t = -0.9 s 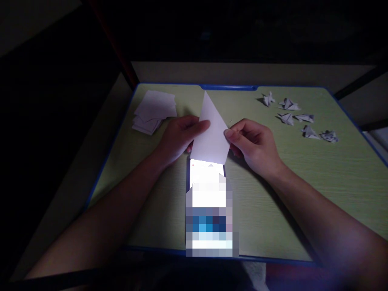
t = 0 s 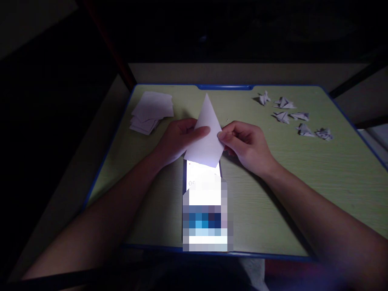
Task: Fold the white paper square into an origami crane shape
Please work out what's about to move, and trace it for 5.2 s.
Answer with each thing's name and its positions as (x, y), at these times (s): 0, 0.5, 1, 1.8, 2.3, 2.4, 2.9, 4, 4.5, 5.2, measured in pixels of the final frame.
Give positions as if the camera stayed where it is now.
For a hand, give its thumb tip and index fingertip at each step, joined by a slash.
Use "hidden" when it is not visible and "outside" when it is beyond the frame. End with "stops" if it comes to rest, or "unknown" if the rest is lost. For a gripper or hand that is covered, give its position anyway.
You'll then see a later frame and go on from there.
white folded paper sheet: (205, 137) (208, 139) (209, 147) (211, 143) (212, 145) (212, 144) (213, 146) (206, 159) stops
left hand: (211, 131)/(204, 137) (212, 134)/(208, 140) (212, 138)/(202, 144) (212, 132)/(200, 140) (210, 134)/(201, 141) (210, 134)/(202, 141) (212, 137)/(208, 141) (210, 145)/(207, 150) stops
right hand: (217, 133)/(222, 142) (218, 131)/(224, 140) (218, 132)/(226, 145) (223, 122)/(227, 145) (221, 125)/(230, 140) (222, 123)/(230, 139) (225, 121)/(229, 139) (227, 127)/(233, 144) (230, 127)/(230, 140) (226, 124)/(224, 134)

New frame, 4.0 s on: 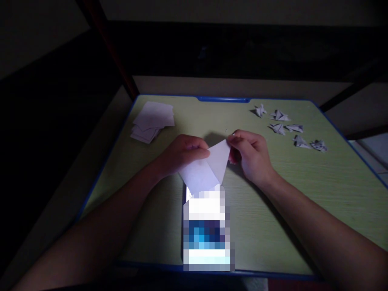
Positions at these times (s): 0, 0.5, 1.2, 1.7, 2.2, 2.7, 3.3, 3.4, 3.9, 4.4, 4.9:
white folded paper sheet: (206, 168) (206, 167) (206, 166) (207, 162) (206, 164) (206, 165) (206, 166) (206, 166) (206, 164) (207, 159) (208, 155)
left hand: (210, 154)/(207, 159) (210, 154)/(205, 159) (210, 152)/(206, 157) (210, 151)/(205, 156) (210, 152)/(204, 157) (211, 154)/(206, 158) (210, 154)/(205, 161) (210, 155)/(204, 161) (211, 152)/(206, 159) (211, 147)/(204, 153) (210, 143)/(204, 150)
right hand: (227, 137)/(233, 154) (230, 137)/(230, 150) (226, 134)/(224, 144) (229, 130)/(230, 149) (230, 132)/(232, 147) (227, 136)/(229, 146) (232, 134)/(230, 139) (234, 131)/(230, 137) (230, 135)/(230, 146) (224, 133)/(229, 151) (221, 135)/(226, 152)

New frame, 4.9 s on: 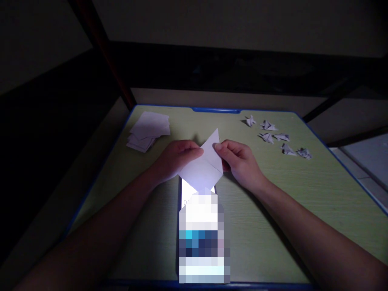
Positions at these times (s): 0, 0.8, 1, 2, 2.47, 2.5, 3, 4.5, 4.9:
white folded paper sheet: (203, 164) (204, 154) (204, 154) (211, 149) (203, 160) (203, 161) (211, 161) (210, 187) (208, 193)
left hand: (204, 153)/(199, 160) (199, 143)/(195, 149) (199, 142)/(196, 148) (206, 151)/(201, 154) (202, 154)/(205, 148) (201, 153)/(204, 147) (204, 139)/(221, 152) (227, 163)/(231, 173) (226, 163)/(232, 179)
right hand: (214, 145)/(220, 161) (214, 146)/(220, 166) (216, 145)/(221, 165) (222, 144)/(227, 150) (218, 146)/(225, 161) (219, 146)/(226, 160) (218, 149)/(222, 160) (227, 147)/(228, 152) (229, 149)/(231, 153)

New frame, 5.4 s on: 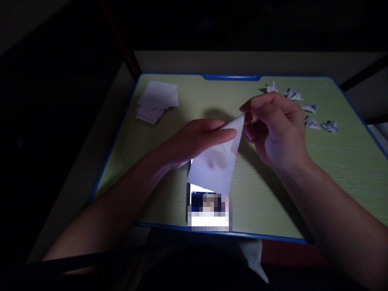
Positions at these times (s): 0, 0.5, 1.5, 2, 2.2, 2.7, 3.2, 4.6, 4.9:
white folded paper sheet: (216, 157) (216, 158) (221, 150) stops
left hand: (237, 133)/(231, 144) (237, 134)/(233, 144) (237, 133)/(221, 146) (234, 134)/(222, 143) (235, 136)/(219, 145) (232, 138)/(219, 146) (233, 139)/(213, 147) (233, 138)/(210, 144) (234, 139)/(211, 143)
right hand: (248, 103)/(247, 116) (248, 100)/(247, 122) (240, 107)/(238, 117) (236, 112)/(235, 117) (235, 113)/(235, 119) (233, 112)/(230, 121) (231, 114)/(230, 125) (239, 107)/(236, 119) (240, 107)/(239, 118)

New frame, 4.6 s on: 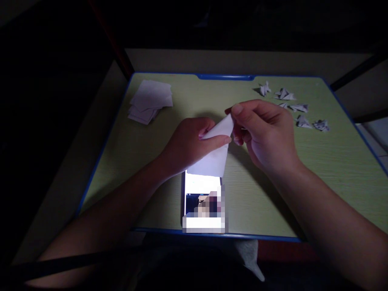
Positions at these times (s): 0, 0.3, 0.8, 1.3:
left hand: (227, 139)/(203, 146) (228, 139)/(205, 145) (232, 136)/(213, 147) (226, 132)/(210, 145)
right hand: (232, 107)/(230, 119) (233, 108)/(233, 119) (240, 107)/(240, 114) (240, 104)/(239, 113)

